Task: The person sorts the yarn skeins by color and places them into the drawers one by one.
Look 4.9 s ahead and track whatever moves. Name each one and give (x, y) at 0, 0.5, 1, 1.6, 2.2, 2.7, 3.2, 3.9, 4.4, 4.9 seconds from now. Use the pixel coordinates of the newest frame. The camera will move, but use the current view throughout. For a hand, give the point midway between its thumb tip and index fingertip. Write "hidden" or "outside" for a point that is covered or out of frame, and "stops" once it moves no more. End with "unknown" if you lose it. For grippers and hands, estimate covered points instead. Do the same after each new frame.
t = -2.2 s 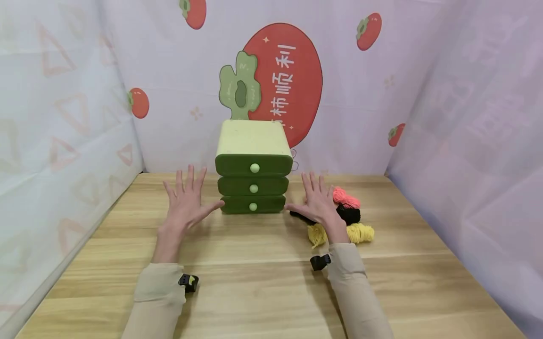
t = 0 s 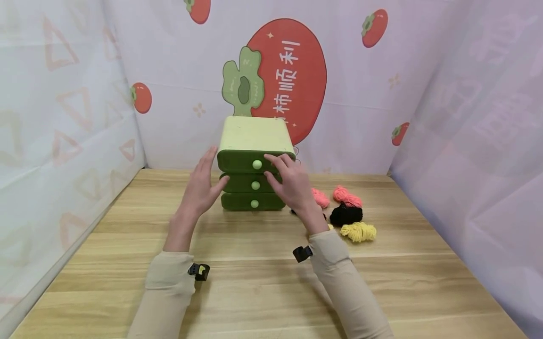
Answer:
dark green drawer with round knob: (257, 163) (257, 163) (257, 163) (258, 167) (258, 172) stops
right hand: (264, 164) (255, 165) (255, 166) (256, 170) (257, 176) (258, 179) (258, 180) (266, 178) (277, 176) (288, 174)

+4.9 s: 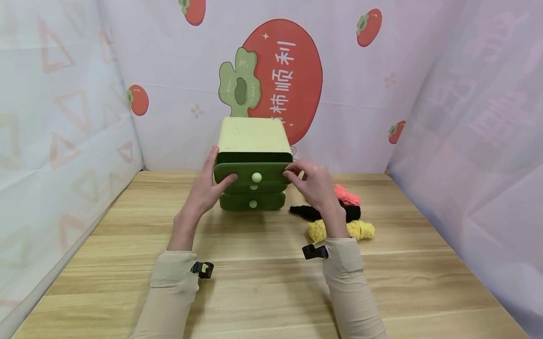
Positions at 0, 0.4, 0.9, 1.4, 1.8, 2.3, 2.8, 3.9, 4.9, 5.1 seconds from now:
pink yarn skein: (315, 197) (315, 197) (315, 197) (315, 197) (315, 197) (316, 196) (317, 197) (317, 184) (315, 166) (313, 162)
right hand: (285, 173) (295, 171) (308, 170) (315, 177) (317, 186) (319, 196) (321, 198) (322, 182) (321, 167) (319, 164)

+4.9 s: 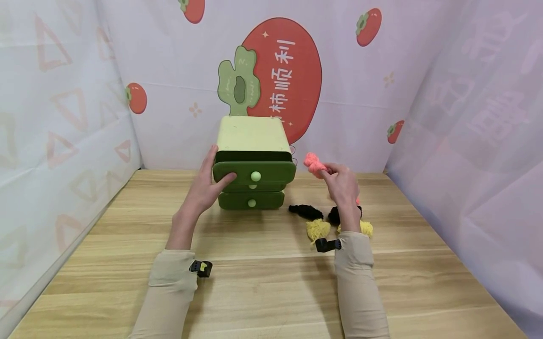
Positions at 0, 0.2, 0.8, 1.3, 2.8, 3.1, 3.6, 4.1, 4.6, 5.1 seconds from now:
pink yarn skein: (315, 166) (312, 161) (290, 144) (255, 136) (245, 157) hidden hidden hidden hidden hidden
right hand: (320, 166) (318, 163) (300, 149) (266, 140) (249, 155) (253, 156) (271, 153) (289, 155) (304, 163) (315, 171)

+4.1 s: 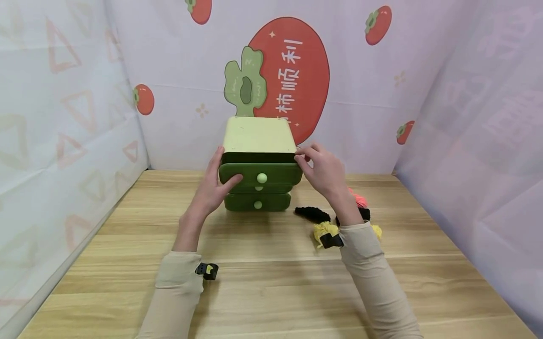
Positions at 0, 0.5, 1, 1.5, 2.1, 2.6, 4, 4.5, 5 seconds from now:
pink yarn skein: (358, 200) (358, 200) (358, 200) (358, 200) (358, 200) (358, 200) (348, 198) (346, 195) (336, 190)
right hand: (295, 157) (310, 165) (321, 173) (332, 183) (343, 186) (350, 189) (356, 195) (355, 192) (349, 186)

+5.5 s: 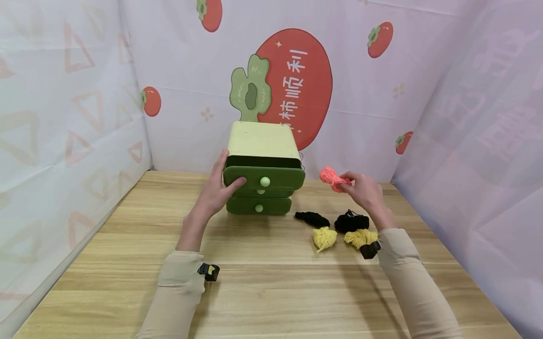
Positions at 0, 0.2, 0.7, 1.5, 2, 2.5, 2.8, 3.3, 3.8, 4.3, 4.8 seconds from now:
pink yarn skein: (333, 179) (330, 174) (314, 160) (291, 153) (281, 157) (276, 158) (272, 162) (270, 162) (266, 161) (267, 162) (272, 162)
right hand: (340, 182) (336, 177) (323, 164) (302, 154) (291, 158) (285, 158) (282, 158) (270, 168) (256, 172) (260, 167) (272, 162)

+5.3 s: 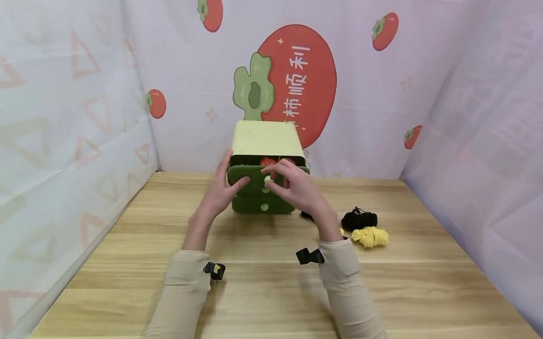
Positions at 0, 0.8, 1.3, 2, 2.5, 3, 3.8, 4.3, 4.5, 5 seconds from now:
dark green drawer with round knob: (269, 178) (269, 178) (268, 174) (267, 168) stops
right hand: (264, 181) (267, 184) (267, 178) (265, 170) (265, 168) (269, 172) (264, 190) stops

